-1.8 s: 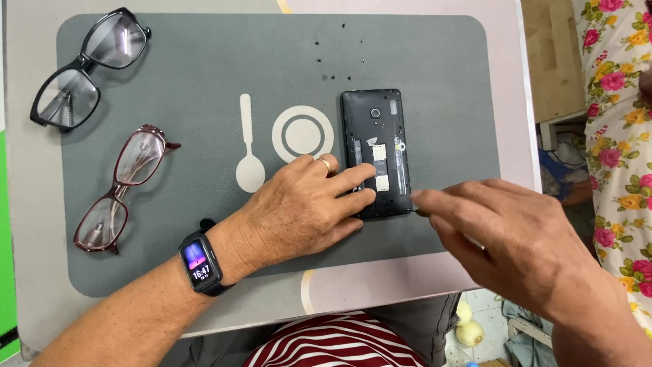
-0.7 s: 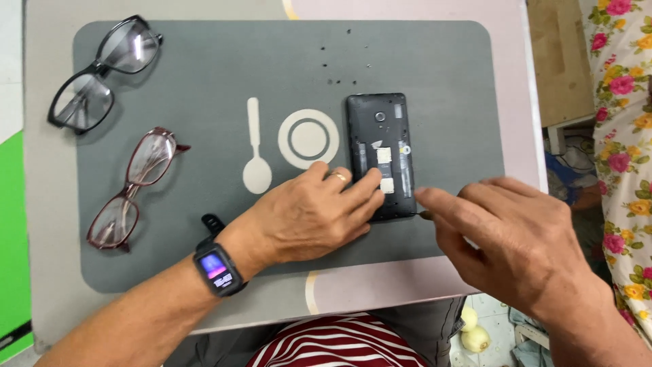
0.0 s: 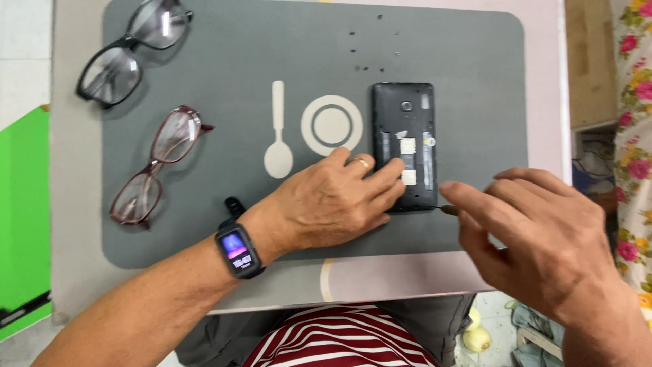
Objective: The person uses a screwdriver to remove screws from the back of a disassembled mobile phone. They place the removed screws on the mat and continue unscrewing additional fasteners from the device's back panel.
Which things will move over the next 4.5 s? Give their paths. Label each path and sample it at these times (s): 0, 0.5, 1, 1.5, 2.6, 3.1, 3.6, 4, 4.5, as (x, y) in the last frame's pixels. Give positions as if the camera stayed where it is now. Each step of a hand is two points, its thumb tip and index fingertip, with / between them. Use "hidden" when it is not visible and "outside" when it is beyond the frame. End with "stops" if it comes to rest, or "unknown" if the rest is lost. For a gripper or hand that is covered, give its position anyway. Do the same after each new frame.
small brass-colored screwdriver: (451, 211) (449, 210) (448, 209) hidden (474, 213) (458, 211) (455, 212) (452, 213) (458, 210)
right hand: (475, 200)/(446, 187) (469, 200)/(453, 191) (464, 212)/(444, 194) (463, 214)/(442, 200) (457, 206)/(460, 177) (458, 208)/(454, 186) (473, 223)/(442, 204) (465, 213)/(451, 194) (459, 209)/(459, 190)

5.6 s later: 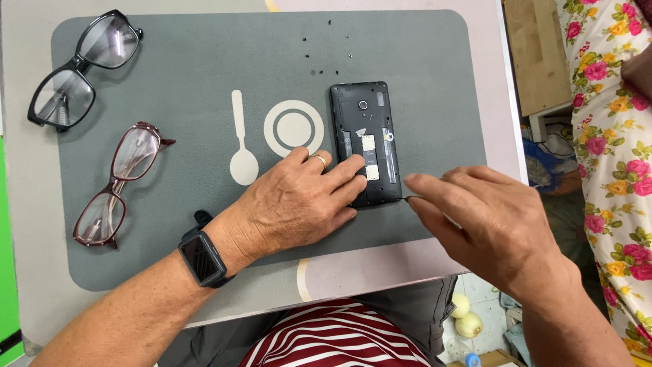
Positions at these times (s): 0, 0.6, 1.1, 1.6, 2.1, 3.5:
small brass-colored screwdriver: (415, 198) (411, 202) (415, 198) (410, 203) (409, 200) (446, 197)
right hand: (413, 199)/(412, 180) (419, 203)/(408, 184) (418, 198)/(413, 180) (418, 205)/(401, 188) (415, 198)/(407, 184) (435, 188)/(424, 160)

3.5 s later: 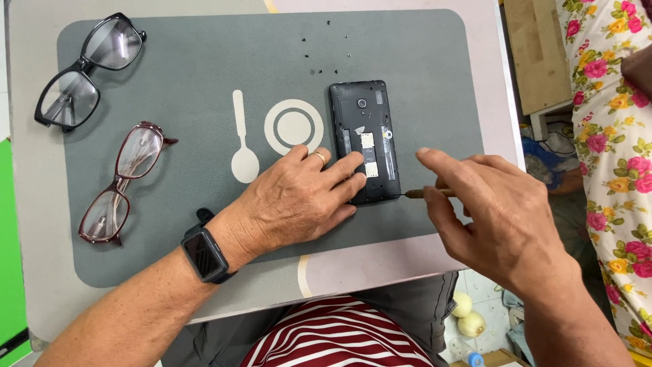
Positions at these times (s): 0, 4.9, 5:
small brass-colored screwdriver: (444, 193) (430, 181) (431, 183)
right hand: (433, 184)/(421, 156) (442, 185)/(407, 151) (442, 189)/(401, 155)

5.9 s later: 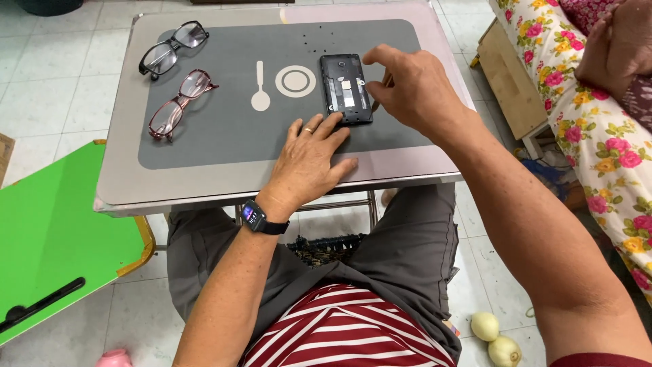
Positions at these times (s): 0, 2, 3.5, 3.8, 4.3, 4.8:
small brass-colored screwdriver: (385, 84) (406, 88) (390, 86) (369, 93) stops
left hand: (354, 161)/(348, 135) (374, 312)/(373, 291) (327, 72)/(331, 60) (325, 71)/(332, 56) (333, 79)/(334, 53) (332, 75)/(333, 58)
right hand: (376, 83)/(367, 62) (394, 89)/(386, 64) (385, 89)/(370, 74) (383, 93)/(356, 87) (371, 93)/(362, 80) (376, 90)/(358, 82)

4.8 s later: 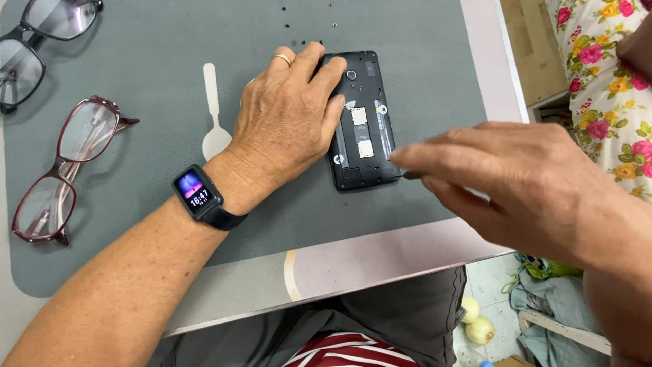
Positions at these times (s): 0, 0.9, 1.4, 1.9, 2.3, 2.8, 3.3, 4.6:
small brass-colored screwdriver: (416, 174) (436, 167) (414, 176) (417, 172) (427, 170) (413, 174) (415, 174) (418, 169)
left hand: (335, 95)/(337, 67) (308, 78)/(333, 57) (291, 76)/(323, 48) (299, 80)/(329, 51) (302, 92)/(327, 81) (307, 90)/(328, 81) (307, 90)/(327, 80) (296, 91)/(324, 84)
right hand: (426, 172)/(398, 159) (420, 169)/(417, 147) (438, 174)/(402, 166) (420, 169)/(412, 147) (416, 170)/(398, 146) (431, 164)/(392, 152) (432, 164)/(397, 153) (431, 154)/(426, 149)

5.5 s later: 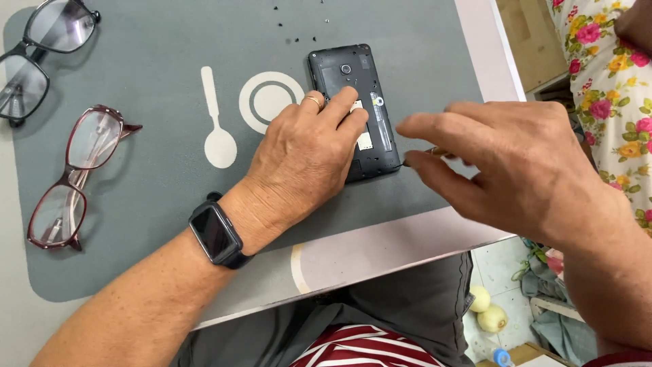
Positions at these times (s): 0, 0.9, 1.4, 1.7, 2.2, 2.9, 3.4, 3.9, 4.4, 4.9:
small brass-colored screwdriver: (436, 152) (415, 162) (414, 161) (410, 163) (414, 161) (409, 164) (408, 165) (407, 165) (476, 128) outside
right hand: (409, 148)/(409, 129) (436, 137)/(404, 135) (436, 140)/(401, 138) (426, 141)/(412, 141) (436, 139)/(406, 135) (417, 147)/(412, 141) (416, 150)/(401, 138) (411, 151)/(408, 139) (468, 124)/(459, 95) outside

